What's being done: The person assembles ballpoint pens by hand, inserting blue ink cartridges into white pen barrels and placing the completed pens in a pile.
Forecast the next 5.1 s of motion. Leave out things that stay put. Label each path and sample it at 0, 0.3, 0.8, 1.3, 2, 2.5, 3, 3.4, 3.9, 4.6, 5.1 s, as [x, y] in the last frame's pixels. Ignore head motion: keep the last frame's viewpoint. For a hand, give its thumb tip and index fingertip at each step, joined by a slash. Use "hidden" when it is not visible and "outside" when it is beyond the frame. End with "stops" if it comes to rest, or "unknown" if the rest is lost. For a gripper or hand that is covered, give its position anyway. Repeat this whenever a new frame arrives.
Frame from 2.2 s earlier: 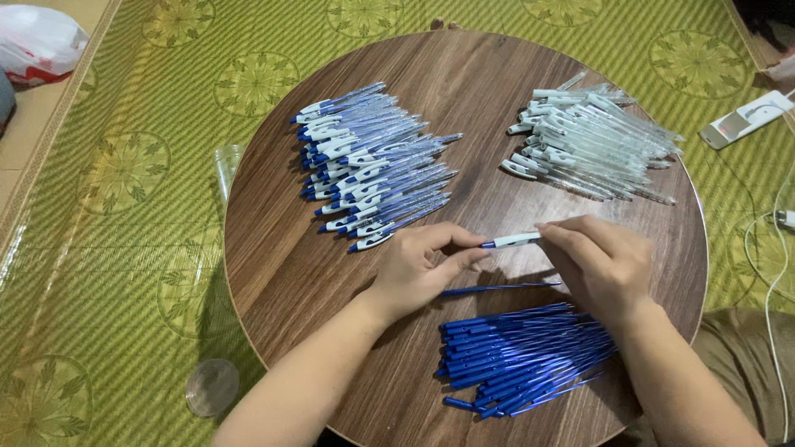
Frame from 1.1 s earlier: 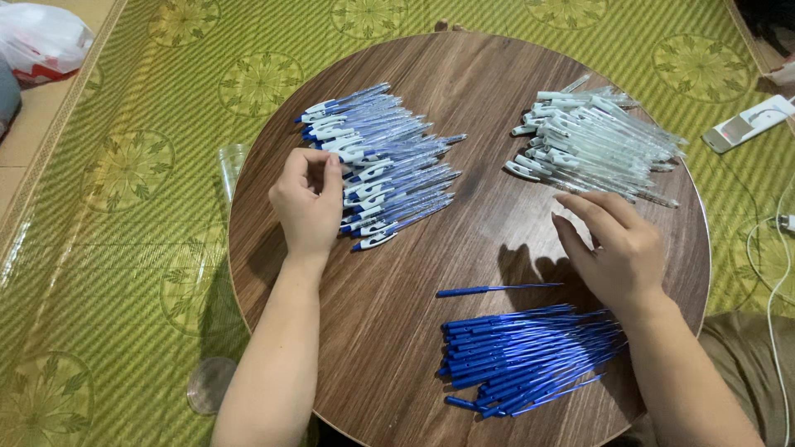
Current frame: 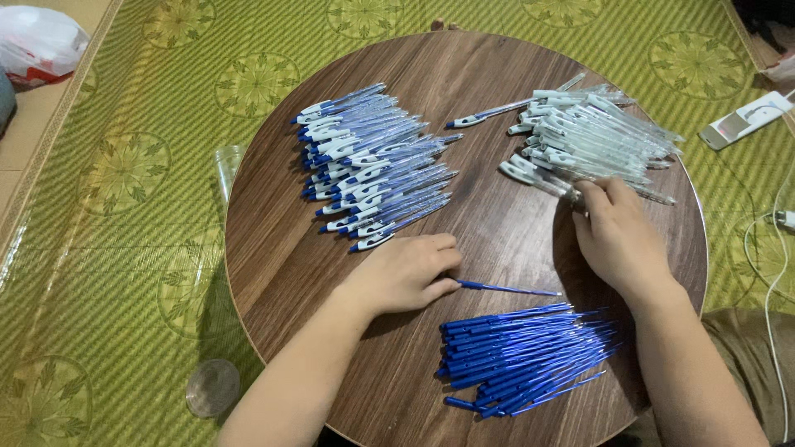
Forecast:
blue ink cartridge: [499, 288] [501, 288] [489, 240] [455, 211] [458, 216] [457, 208] [455, 198] [456, 200] [447, 202] hidden hidden
clear pen barrel with white clip: [549, 186] [540, 206] [556, 221] [573, 206] [564, 207] [567, 203] [573, 196] [570, 200] [569, 206] [517, 236] [510, 229]
clear pen barrel with white clip: [559, 181] [553, 201] stops
left hand: [455, 287]/[443, 276] [450, 284]/[436, 270] [431, 241]/[424, 239] [402, 219]/[397, 221] [409, 223]/[403, 221] [417, 218]/[421, 211] [412, 206]/[420, 193] [414, 203]/[414, 196] [408, 201]/[404, 188] [483, 246]/[472, 224] [440, 205]/[471, 205]
right hand: [576, 216]/[580, 188] [576, 221]/[582, 209] [564, 225]/[566, 217] [583, 213]/[577, 201] [571, 216]/[566, 201] [585, 207]/[570, 197] [574, 201]/[568, 195] [570, 204]/[565, 198] [577, 205]/[568, 196] [527, 235]/[515, 228] [520, 230]/[521, 228]

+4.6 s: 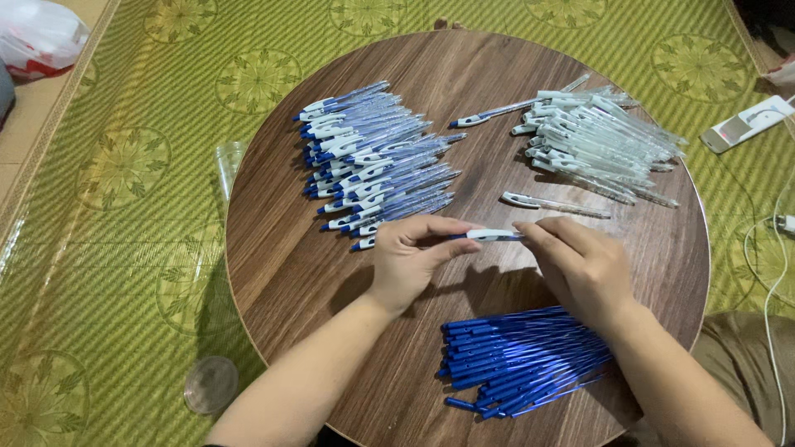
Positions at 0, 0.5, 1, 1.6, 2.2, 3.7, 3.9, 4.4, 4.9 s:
assembled blue and white pen: [496, 113] [496, 113] [496, 113] [496, 113] [496, 113] hidden [447, 179] [499, 191] [412, 247]
clear pen barrel with white clip: [522, 236] [515, 229] [499, 234] [403, 205] hidden hidden hidden hidden hidden
left hand: [487, 246]/[477, 224] [445, 204]/[476, 204] [432, 210]/[457, 205] [270, 154]/[291, 137] [269, 153]/[287, 138] [274, 153]/[291, 141] [325, 153]/[337, 142] [343, 157]/[348, 144] [327, 152]/[332, 138]
right hand: [532, 235]/[519, 229] [525, 230]/[526, 228] [506, 243]/[500, 226] [433, 203]/[434, 195] [395, 179]/[403, 168] [436, 130]/[428, 119] [502, 140]/[498, 126] [500, 198]/[487, 176] [415, 248]/[401, 243]

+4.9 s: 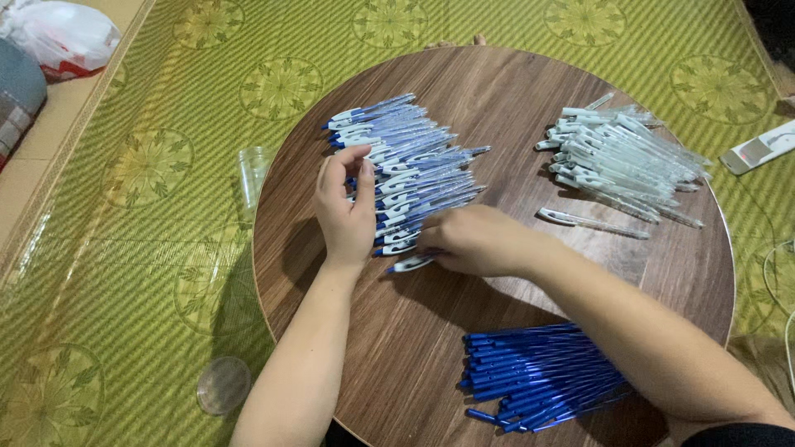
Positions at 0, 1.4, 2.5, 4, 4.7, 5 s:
assembled blue and white pen: [435, 256] [421, 245] hidden hidden hidden hidden
clear pen barrel with white clip: [593, 223] [606, 238] [590, 212] [579, 220] [554, 242] [553, 244]
bunch of blue ink cartridges: [544, 376] [544, 353] [502, 292] stops
blue ink cartridge: hidden hidden [498, 252] [480, 217] hidden hidden
left hand: [362, 160]/[368, 147] [580, 414]/[600, 360] [454, 255]/[453, 246] [439, 223]/[438, 219] [485, 232]/[483, 224] [486, 234]/[484, 227]
right hand: [439, 257]/[426, 251] [587, 242]/[580, 229] [562, 208]/[557, 192] [562, 220]/[551, 217] [520, 243]/[511, 221] [518, 246]/[511, 233]

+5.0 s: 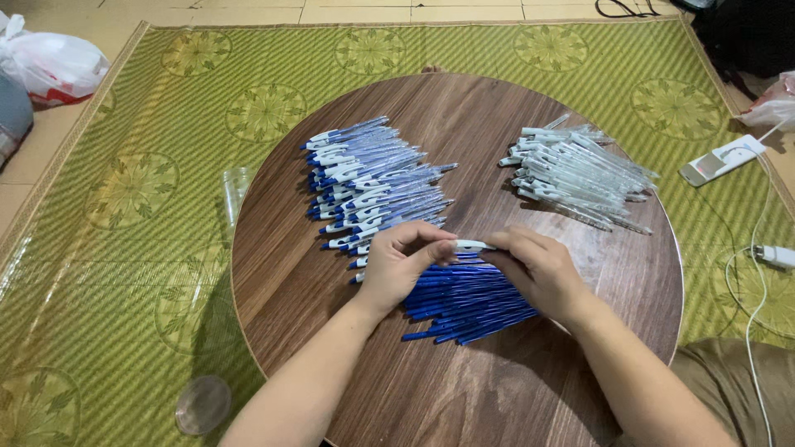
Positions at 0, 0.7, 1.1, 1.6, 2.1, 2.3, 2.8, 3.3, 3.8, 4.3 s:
clear pen barrel with white clip: [503, 247] [400, 223] hidden hidden hidden hidden hidden hidden hidden hidden
clear pen barrel with white clip: hidden hidden [587, 212] [586, 217] [509, 246] [470, 245] [474, 225] [539, 195] [547, 198] [537, 210]
blue ink cartridge: hidden hidden [458, 253] [459, 259] [457, 233] [449, 216] [438, 191] [438, 193] [442, 201] [441, 215]
left hand: [451, 243]/[450, 236] [328, 187]/[338, 176] [416, 249]/[411, 247] [416, 264]/[407, 258] [413, 240]/[409, 235] [401, 229]/[397, 225] [391, 215]/[387, 211] [390, 216]/[385, 211] [393, 219]/[389, 213] [397, 221]/[393, 217]
right hand: [483, 254]/[475, 241] [399, 237]/[393, 229] [545, 202]/[545, 188] [555, 219]/[557, 207] [539, 216]/[533, 201] [521, 219]/[516, 210] [476, 240]/[476, 229] [526, 194]/[521, 181] [535, 195]/[528, 184] [527, 212]/[515, 206]

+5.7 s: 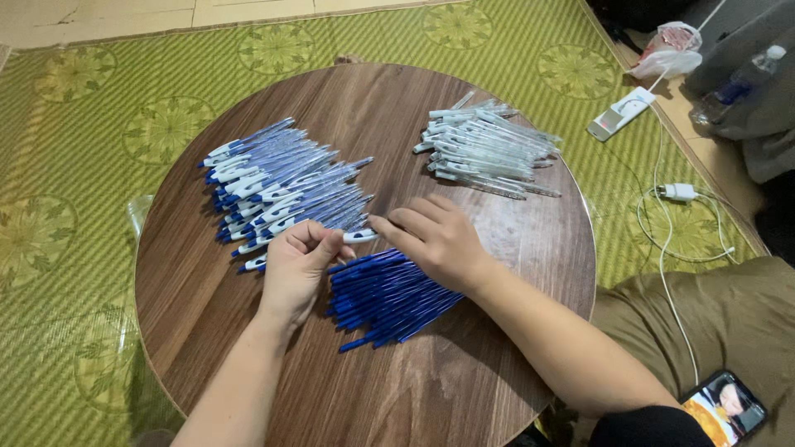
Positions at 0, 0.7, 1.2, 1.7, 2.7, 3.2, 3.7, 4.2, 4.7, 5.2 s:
clear pen barrel with white clip: [391, 231] [445, 241] [446, 228] [444, 230] [437, 232] [445, 227] [439, 231] [354, 204] [363, 263] hidden
left hand: [348, 230]/[344, 241] [404, 243]/[398, 242] [398, 231]/[395, 226] [389, 221]/[390, 243] [387, 220]/[378, 255] [383, 215]/[380, 245] [390, 217]/[386, 251] [308, 196]/[313, 226] [314, 233]/[293, 253] [360, 270]/[351, 267]
right hand: [379, 229]/[371, 220] [432, 250]/[416, 250] [442, 238]/[431, 222] [440, 238]/[430, 227] [432, 235]/[427, 228] [438, 232]/[431, 222] [429, 238]/[422, 226] [443, 216]/[434, 191] [516, 192]/[516, 179] [525, 194]/[526, 179]

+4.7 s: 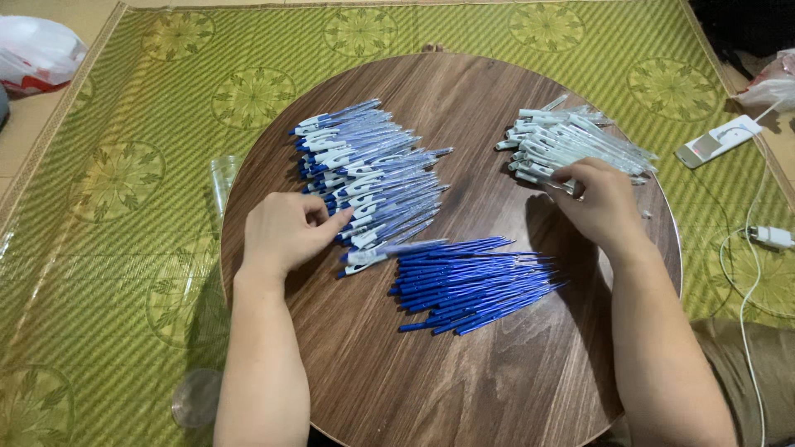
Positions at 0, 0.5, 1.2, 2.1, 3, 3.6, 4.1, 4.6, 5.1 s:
clear pen barrel with white clip: [571, 190] [576, 188] [575, 177] [546, 197] [488, 229] [429, 202] [395, 217] hidden hidden
blue ink cartridge: hidden [442, 237] [461, 246] [445, 203] hidden hidden hidden hidden hidden
left hand: [349, 216]/[325, 235] [390, 258]/[381, 253] [420, 258]/[407, 251] [400, 216]/[393, 212] [442, 227]/[439, 220] [381, 186]/[378, 189] [324, 166]/[335, 173] [419, 238]/[420, 231] [441, 254]/[430, 250]
right hand: [553, 191]/[555, 177] [561, 193]/[564, 178] [560, 178]/[562, 166] [529, 201]/[523, 189] [470, 232]/[456, 224] [470, 213]/[457, 204] [436, 221]/[431, 207] [534, 203]/[533, 189] [527, 212]/[534, 194]

